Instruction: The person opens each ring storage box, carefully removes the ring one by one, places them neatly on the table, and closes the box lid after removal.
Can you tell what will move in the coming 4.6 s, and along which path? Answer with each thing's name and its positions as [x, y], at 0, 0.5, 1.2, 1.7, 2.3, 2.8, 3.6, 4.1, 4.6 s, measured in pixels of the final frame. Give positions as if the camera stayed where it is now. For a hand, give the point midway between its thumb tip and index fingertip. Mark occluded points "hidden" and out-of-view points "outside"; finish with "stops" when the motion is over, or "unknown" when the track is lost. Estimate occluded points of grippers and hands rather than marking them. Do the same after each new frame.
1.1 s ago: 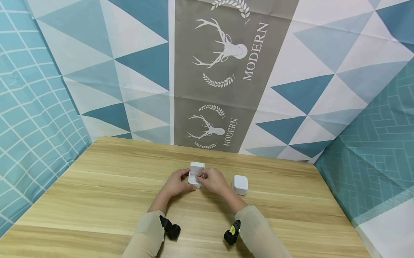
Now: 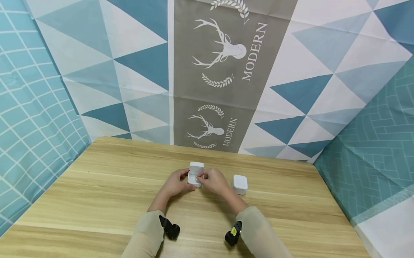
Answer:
small silver ring: hidden [195, 178] [196, 178] [197, 179] [197, 180] [197, 180] [195, 183] [194, 185] [191, 187]
right hand: [193, 180] [192, 181] [194, 181] [194, 182] [194, 183] [193, 184] [193, 187] [191, 188] [188, 190]

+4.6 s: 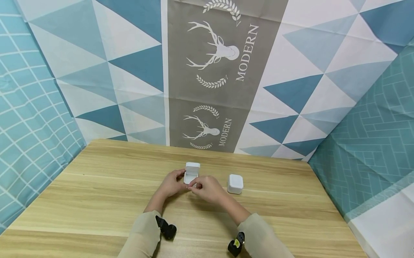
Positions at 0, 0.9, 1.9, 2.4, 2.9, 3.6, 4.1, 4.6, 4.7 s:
small silver ring: [187, 187] [185, 191] [185, 195] [184, 197] [184, 199] stops
right hand: [184, 191] [182, 194] [182, 197] [181, 198] [181, 200] [180, 201] stops

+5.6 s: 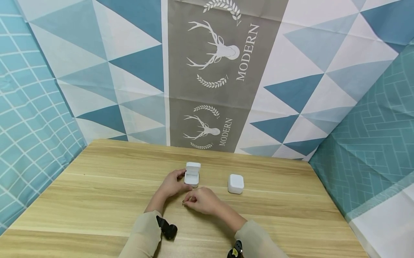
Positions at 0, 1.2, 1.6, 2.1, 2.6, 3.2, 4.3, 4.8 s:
right hand: [180, 206] [180, 210] [180, 210] [180, 210] [179, 210] [182, 206] [197, 172] [198, 167]

